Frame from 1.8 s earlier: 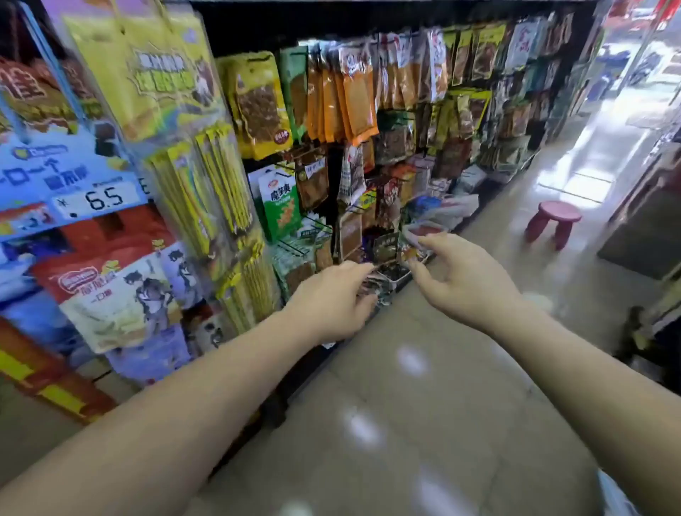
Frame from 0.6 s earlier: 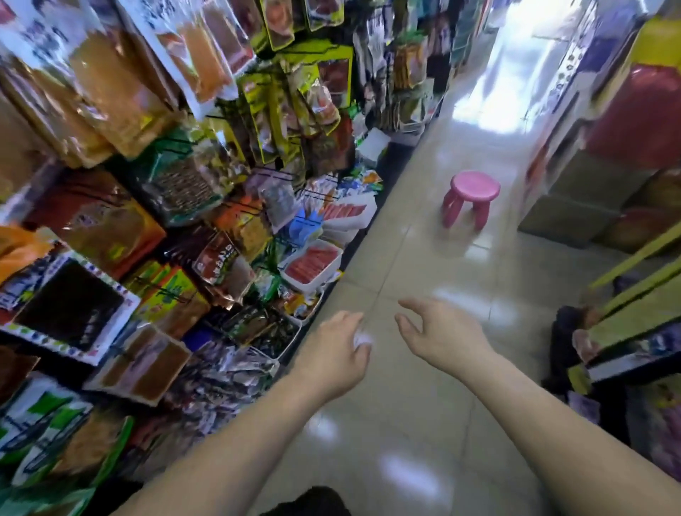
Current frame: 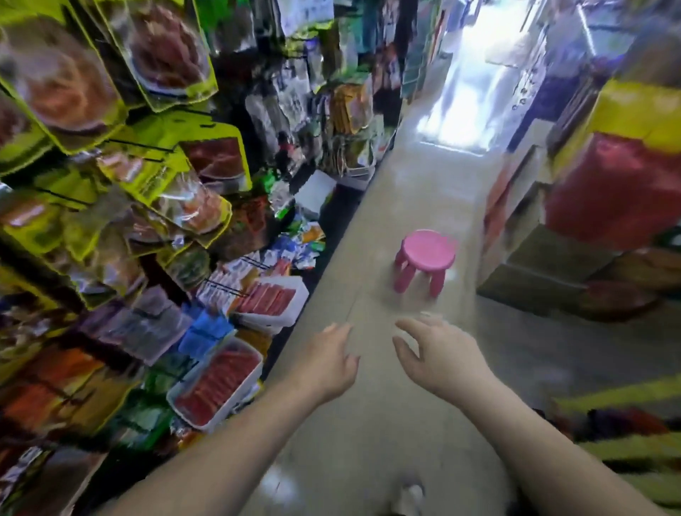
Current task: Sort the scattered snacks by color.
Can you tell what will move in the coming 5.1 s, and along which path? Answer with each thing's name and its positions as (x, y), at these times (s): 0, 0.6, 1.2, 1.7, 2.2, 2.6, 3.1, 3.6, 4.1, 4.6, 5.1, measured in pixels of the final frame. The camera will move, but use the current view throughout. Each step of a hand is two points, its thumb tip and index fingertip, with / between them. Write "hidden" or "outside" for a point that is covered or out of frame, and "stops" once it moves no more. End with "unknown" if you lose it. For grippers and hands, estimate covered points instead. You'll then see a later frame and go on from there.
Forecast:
left hand: (356, 351)/(349, 325) (365, 197)/(352, 192) (348, 143)/(335, 143) (340, 154)/(323, 158) (337, 197)/(323, 200) (338, 220)/(327, 222) (351, 209)/(343, 209) (328, 222)/(320, 226) (330, 228)/(322, 230) (318, 232)/(307, 234) (316, 237)/(310, 237)
right hand: (397, 339)/(397, 324) (382, 173)/(374, 171) (352, 122)/(352, 127) (343, 132)/(335, 135) (329, 185)/(326, 189) (332, 207)/(330, 209) (346, 195)/(337, 195) (322, 210)/(315, 212) (321, 223)/(323, 226) (322, 231)/(317, 230) (318, 225)/(311, 223)

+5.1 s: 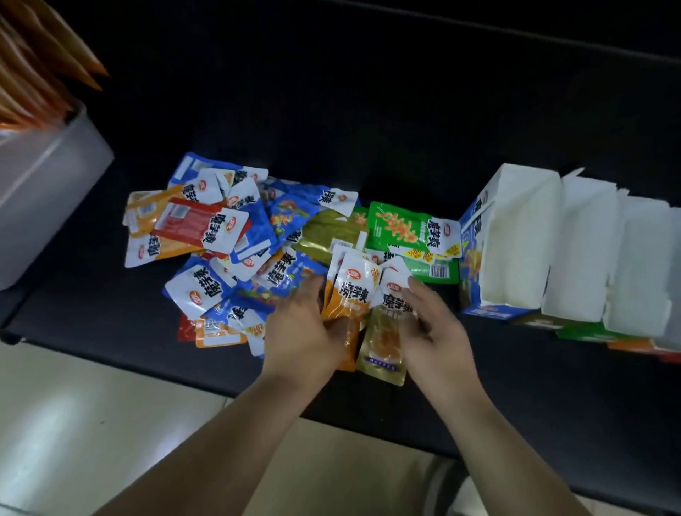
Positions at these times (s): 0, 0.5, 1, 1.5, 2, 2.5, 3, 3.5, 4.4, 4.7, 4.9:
orange snack packets: (349, 300) (400, 321) (435, 342) (454, 361) (460, 373) (643, 435) (658, 418) outside stops
gold snack packet: (386, 332) (391, 328) (395, 325) (399, 321) (430, 334) (601, 414) (612, 423) (654, 431) (611, 399) (615, 416) (615, 416)
left hand: (346, 319)/(334, 293) (410, 349)/(405, 305) (394, 330)/(406, 315) (400, 334)/(385, 294) (436, 360)/(435, 325) (605, 424)/(592, 393) (578, 473)/(593, 433) (585, 467)/(590, 431) (551, 441)/(547, 404) (528, 431)/(534, 392) (451, 387)/(452, 344)
right hand: (403, 317)/(403, 278) (398, 315)/(400, 296) (444, 320)/(440, 306) (466, 327)/(475, 317) (449, 376)/(462, 323) (633, 427)/(676, 389) (641, 464)/(646, 434) (664, 453)/(650, 437) (594, 433)/(599, 402) (568, 411)/(561, 380) (484, 366)/(481, 339)

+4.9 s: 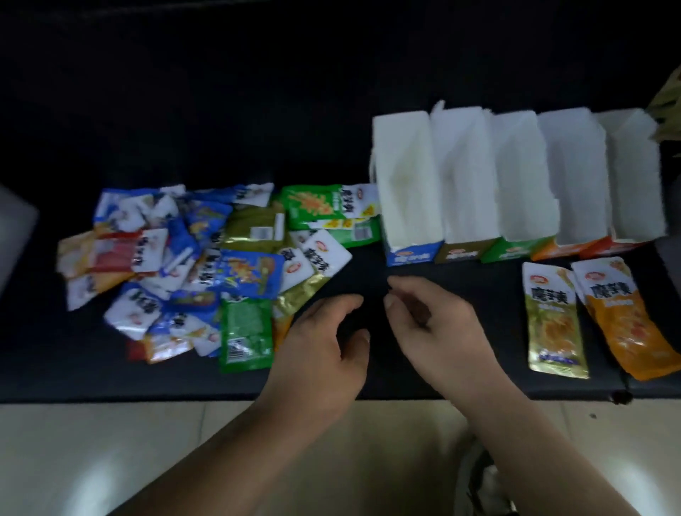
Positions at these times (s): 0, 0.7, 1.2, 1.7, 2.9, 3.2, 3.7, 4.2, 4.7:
blue snack packet: (240, 272) (240, 272) (262, 281) (278, 286) (287, 282) (297, 246) (379, 259) (455, 271) (481, 269)
pair of blue snack packets: (204, 221) (204, 221) (204, 221) (232, 245) (230, 261) (253, 284) (324, 304) (467, 342) (475, 321)
left hand: (364, 329)/(360, 292) (322, 313)/(332, 279) (262, 325)/(247, 273) (237, 282)/(219, 249) (230, 248)/(214, 259) (231, 264)/(243, 266) (289, 286)/(285, 260) (440, 319)/(438, 315) (468, 351)/(471, 301)
right hand: (390, 302)/(387, 279) (350, 287)/(346, 259) (275, 279)/(297, 232) (253, 276)/(280, 223) (302, 261)/(313, 273) (313, 257)/(321, 255) (329, 287)/(318, 271) (459, 326)/(465, 320) (495, 311)/(500, 309)

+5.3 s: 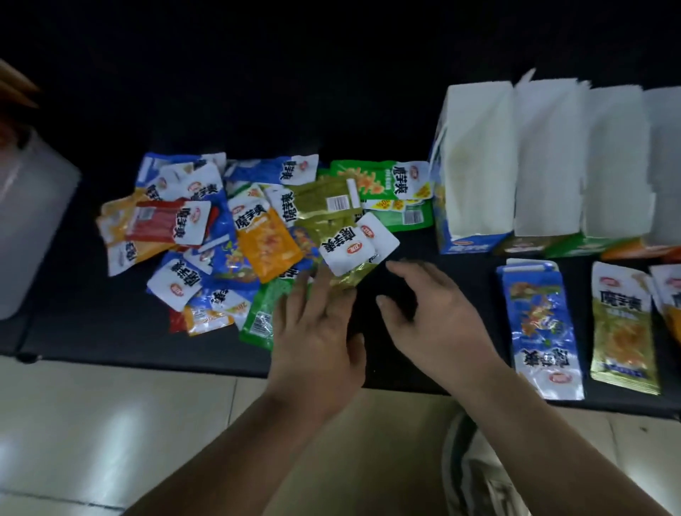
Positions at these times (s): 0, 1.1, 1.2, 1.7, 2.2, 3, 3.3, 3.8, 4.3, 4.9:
orange snack packet: (264, 234) (264, 234) (264, 234) (253, 255) (370, 301) (513, 313) (537, 326) (564, 334) (639, 344) outside
gold snack packet: (343, 245) hidden hidden (351, 258) (431, 324) (589, 333) (642, 329) (619, 331) (613, 325) (613, 325)
blue snack packet with barcode: hidden (269, 212) (264, 220) (279, 178) stops
left hand: (357, 334)/(348, 285) (288, 294)/(284, 261) (280, 291)/(272, 267) (269, 279)/(238, 231) (386, 308)/(374, 299) (498, 339)/(509, 330) (528, 356)/(539, 347) (557, 366)/(560, 357) (615, 368)/(637, 349) (552, 352)/(565, 336)
right hand: (383, 299)/(389, 261) (329, 247)/(328, 204) (321, 245)/(319, 211) (346, 273)/(350, 232) (434, 311)/(448, 296) (631, 339)/(652, 322) outside (612, 382)/(597, 367) (629, 371)/(656, 343) (677, 364)/outside

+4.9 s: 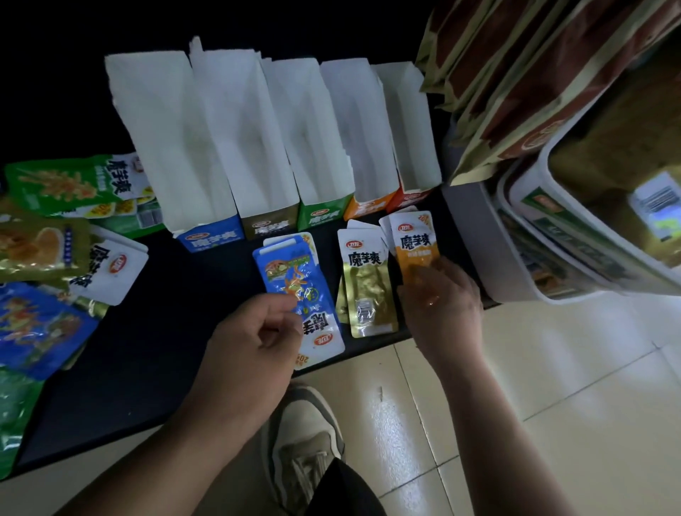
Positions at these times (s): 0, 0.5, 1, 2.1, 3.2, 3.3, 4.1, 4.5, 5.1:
blue snack packet: (37, 328) (37, 328) (37, 328) outside outside outside outside outside outside
left hand: (296, 323)/(302, 304) (260, 322)/(265, 302) (14, 457)/(13, 410) outside outside outside outside outside outside
right hand: (404, 294)/(408, 280) (315, 304)/(310, 291) (2, 421)/(16, 406) outside outside outside outside outside outside

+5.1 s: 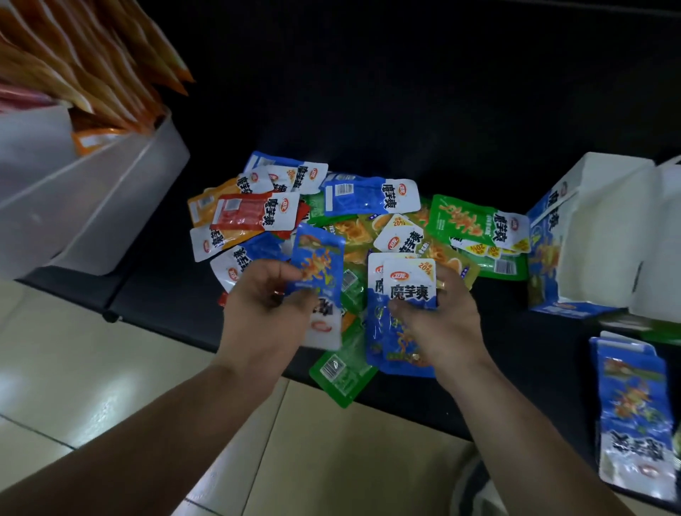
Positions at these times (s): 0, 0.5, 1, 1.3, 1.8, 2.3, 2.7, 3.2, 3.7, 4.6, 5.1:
blue snack packet: (409, 316) (531, 349) (613, 373) (662, 387) (661, 376) (646, 414) stops
blue snack packet: (317, 285) (478, 335) (569, 389) (619, 379) (604, 381) (589, 379) stops
green snack packet: (345, 367) (345, 367) (345, 367) (345, 367) (345, 367) (345, 367) (345, 367) (384, 342) (408, 298) (426, 286) (473, 308)
gold snack packet: (426, 251) (426, 251) (426, 251) (426, 251) (426, 251) (426, 251) (426, 251) (426, 251) (426, 251) (429, 284) (431, 302)
gold snack packet: (332, 239) (332, 239) (332, 239) (332, 239) (332, 239) (332, 239) (332, 239) (332, 239) (332, 239) (347, 250) (369, 289)
left hand: (309, 292)/(299, 278) (468, 347)/(459, 338) (570, 404)/(540, 365) (600, 416)/(621, 396) (585, 419)/(592, 375) (555, 402)/(573, 386) (459, 393)/(464, 373) (367, 372)/(363, 316) (411, 353)/(415, 327) (327, 285)/(334, 257) (355, 322)/(351, 291)
right hand: (392, 299)/(417, 263) (527, 325)/(517, 295) (575, 395)/(579, 371) (625, 395)/(661, 360) (625, 391)/(650, 372) (619, 391)/(610, 376) (528, 360)/(529, 340) (409, 357)/(408, 320) (413, 313)/(413, 303) (441, 279)/(449, 279) (484, 307)/(495, 314)

